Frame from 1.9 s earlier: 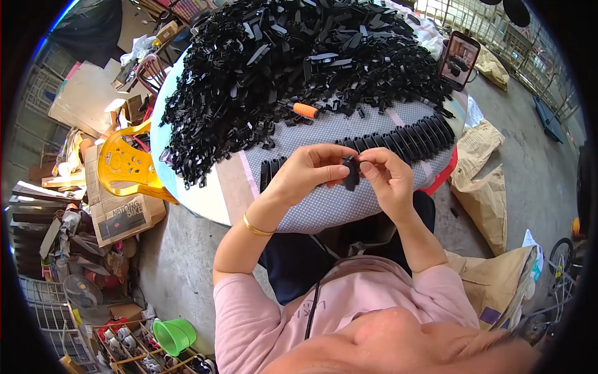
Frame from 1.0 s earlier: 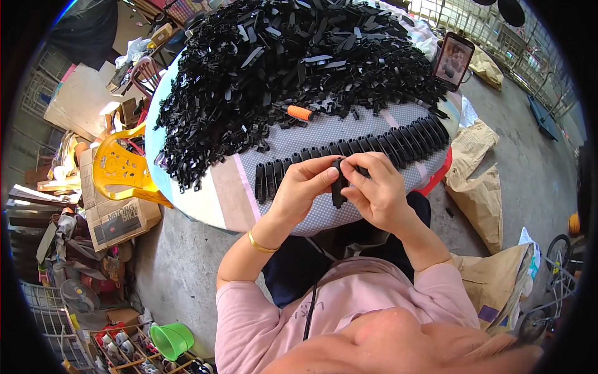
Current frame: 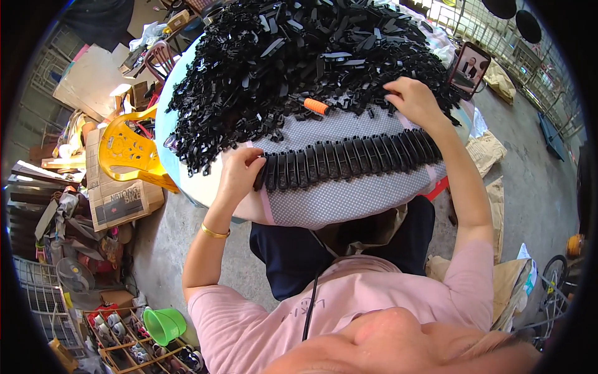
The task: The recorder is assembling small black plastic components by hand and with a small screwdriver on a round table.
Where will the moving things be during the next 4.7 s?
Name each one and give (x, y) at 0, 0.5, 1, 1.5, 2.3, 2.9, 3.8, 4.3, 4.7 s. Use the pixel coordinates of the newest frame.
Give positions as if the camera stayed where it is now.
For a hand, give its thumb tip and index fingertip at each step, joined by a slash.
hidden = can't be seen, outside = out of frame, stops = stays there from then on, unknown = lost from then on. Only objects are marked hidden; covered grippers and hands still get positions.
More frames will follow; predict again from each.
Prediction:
black plastic clip: hidden hidden (318, 136) (325, 164) (335, 171) (337, 181) (257, 172) stops
left hand: (260, 161)/(258, 151) (260, 158)/(255, 144) (313, 131)/(319, 119) (311, 150)/(333, 141) (324, 160)/(337, 149) (328, 173)/(337, 157) (255, 161)/(253, 154) (308, 132)/(313, 123) (302, 123)/(315, 119)
right hand: (388, 97)/(386, 90) (362, 66)/(363, 65) (336, 141)/(332, 144) (368, 106)/(366, 105) (346, 148)/(345, 139) (342, 195)/(342, 164) (370, 59)/(368, 58) (320, 129)/(317, 134) (398, 101)/(397, 96)

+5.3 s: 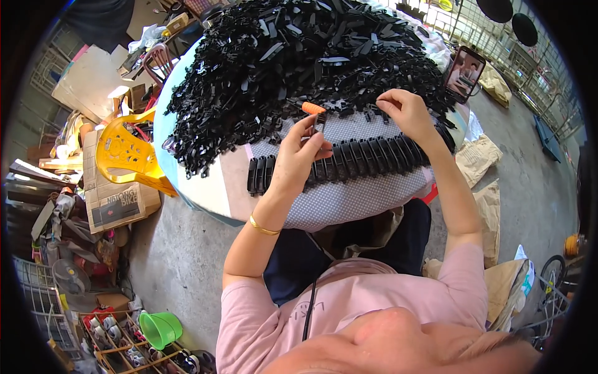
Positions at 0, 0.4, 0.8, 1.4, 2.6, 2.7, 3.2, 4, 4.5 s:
black plastic clip: (317, 132) (329, 148) (330, 151) (328, 150) (242, 177) stops
black plastic clip: hidden hidden hidden hidden hidden hidden (324, 145) (328, 165) (333, 167)
left hand: (318, 133)/(316, 118) (320, 144)/(325, 128) (327, 149)/(326, 130) (332, 158)/(326, 132) (239, 171)/(236, 160) (240, 167)/(235, 154) (317, 154)/(318, 124) (324, 154)/(333, 143) (324, 161)/(332, 141)
right hand: (379, 105)/(379, 101) (341, 135)/(340, 125) (340, 146)/(339, 138) (342, 156)/(339, 141) (335, 68)/(336, 65) (334, 68)/(335, 65) (343, 119)/(330, 111) (383, 116)/(385, 112) (345, 157)/(342, 149)

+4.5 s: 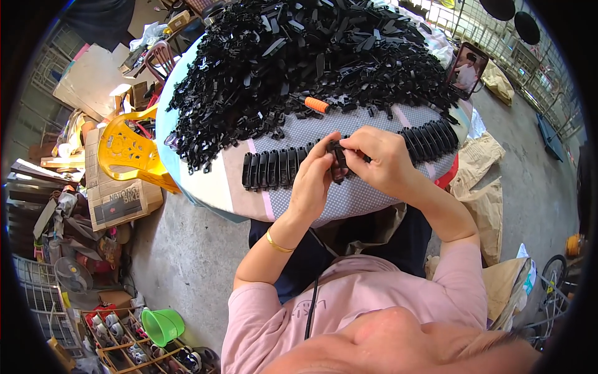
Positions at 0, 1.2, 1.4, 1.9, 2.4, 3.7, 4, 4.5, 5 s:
black plastic clip: (337, 161) (288, 161) (238, 157) (239, 171) (233, 175) stops
black plastic clip: hidden hidden hidden hidden (311, 102) (293, 130) (300, 114) (297, 102) (307, 110)
left hand: (328, 156)/(336, 136) (296, 164)/(286, 136) (243, 155)/(238, 139) (239, 163)/(234, 153) (318, 105)/(317, 94) (311, 130)/(307, 118) (316, 115)/(314, 115) (308, 99)/(303, 95) (299, 98)/(304, 97)
right hand: (349, 151)/(347, 143) (341, 153)/(336, 133) (351, 91)/(346, 81) (346, 79)/(341, 71) (317, 109)/(308, 105) (332, 112)/(331, 109) (324, 110)/(317, 106) (340, 96)/(338, 92) (334, 105)/(334, 97)

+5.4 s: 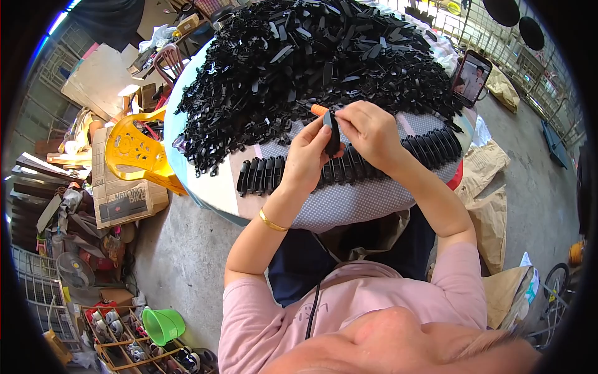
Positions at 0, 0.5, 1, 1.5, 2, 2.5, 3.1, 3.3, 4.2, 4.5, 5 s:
black plastic clip: (332, 134) (325, 145) (235, 171) (236, 180) (236, 180) (236, 180) (236, 180) (236, 180) (236, 180) (236, 180) hidden
black plastic clip: hidden hidden hidden hidden (338, 84) (315, 147) (338, 162) (344, 168) (278, 163) (219, 168) (230, 181)
left hand: (324, 125)/(333, 115) (324, 144)/(328, 129) (235, 166)/(234, 158) (232, 168)/(229, 159) (242, 178)/(241, 165) (309, 126)/(330, 134) (327, 152)/(348, 147) (336, 160)/(352, 150) (282, 166)/(280, 147) (223, 169)/(222, 161) (230, 175)/(228, 168)
right hand: (341, 119)/(341, 112) (333, 149)/(331, 129) (354, 123)/(356, 118) (352, 83)/(350, 79) (351, 90)/(351, 84) (342, 149)/(341, 143) (364, 148)/(359, 139) (358, 154)/(358, 147) (334, 148)/(329, 130) (331, 86)/(331, 72) (339, 73)/(338, 60)

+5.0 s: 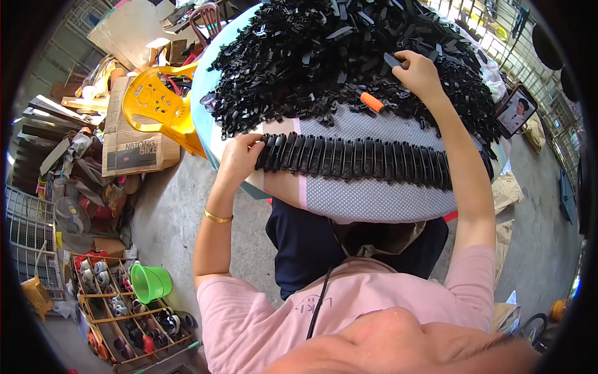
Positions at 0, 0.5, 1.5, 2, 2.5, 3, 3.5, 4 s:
black plastic clip: (393, 62) (346, 138) (355, 154) (369, 156) (379, 165) (375, 166) (267, 134) (253, 151)
left hand: (260, 145)/(259, 138) (334, 125)/(342, 120) (355, 146)/(354, 128) (355, 146)/(362, 131) (368, 155)/(375, 138) (366, 158)/(369, 138) (263, 135)/(260, 118) (249, 140)/(251, 133)
right hand: (395, 69)/(395, 55) (386, 120)/(384, 114) (394, 90)/(391, 82) (386, 144)/(386, 135) (387, 156)/(384, 139) (384, 170)/(381, 147) (402, 88)/(396, 78) (410, 78)/(413, 75)

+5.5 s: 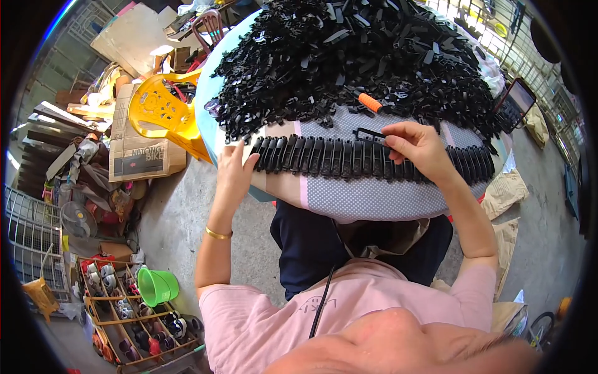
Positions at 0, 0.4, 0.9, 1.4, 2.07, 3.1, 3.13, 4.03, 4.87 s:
orange-handled screwdriver: (369, 102) (369, 102) (369, 102) (369, 102) (369, 102) (369, 102) (369, 102) (369, 102) (438, 93)
black plastic clip: (372, 135) (353, 147) (352, 163) (365, 170) (371, 171) (378, 181) (377, 181) (248, 150) hidden
left hand: (253, 155)/(245, 142) (349, 151)/(356, 139) (343, 172)/(346, 151) (350, 171)/(360, 161) (362, 171)/(374, 157) (372, 184)/(381, 163) (371, 183)/(379, 162) (247, 145)/(246, 138) (362, 101)/(359, 87)
right hand: (387, 140)/(381, 133) (364, 179)/(365, 154) (405, 110)/(402, 103) (385, 114)/(386, 105) (383, 163)/(382, 152) (381, 187)/(387, 166) (379, 190)/(385, 167) (376, 102)/(384, 96) (448, 109)/(434, 95)

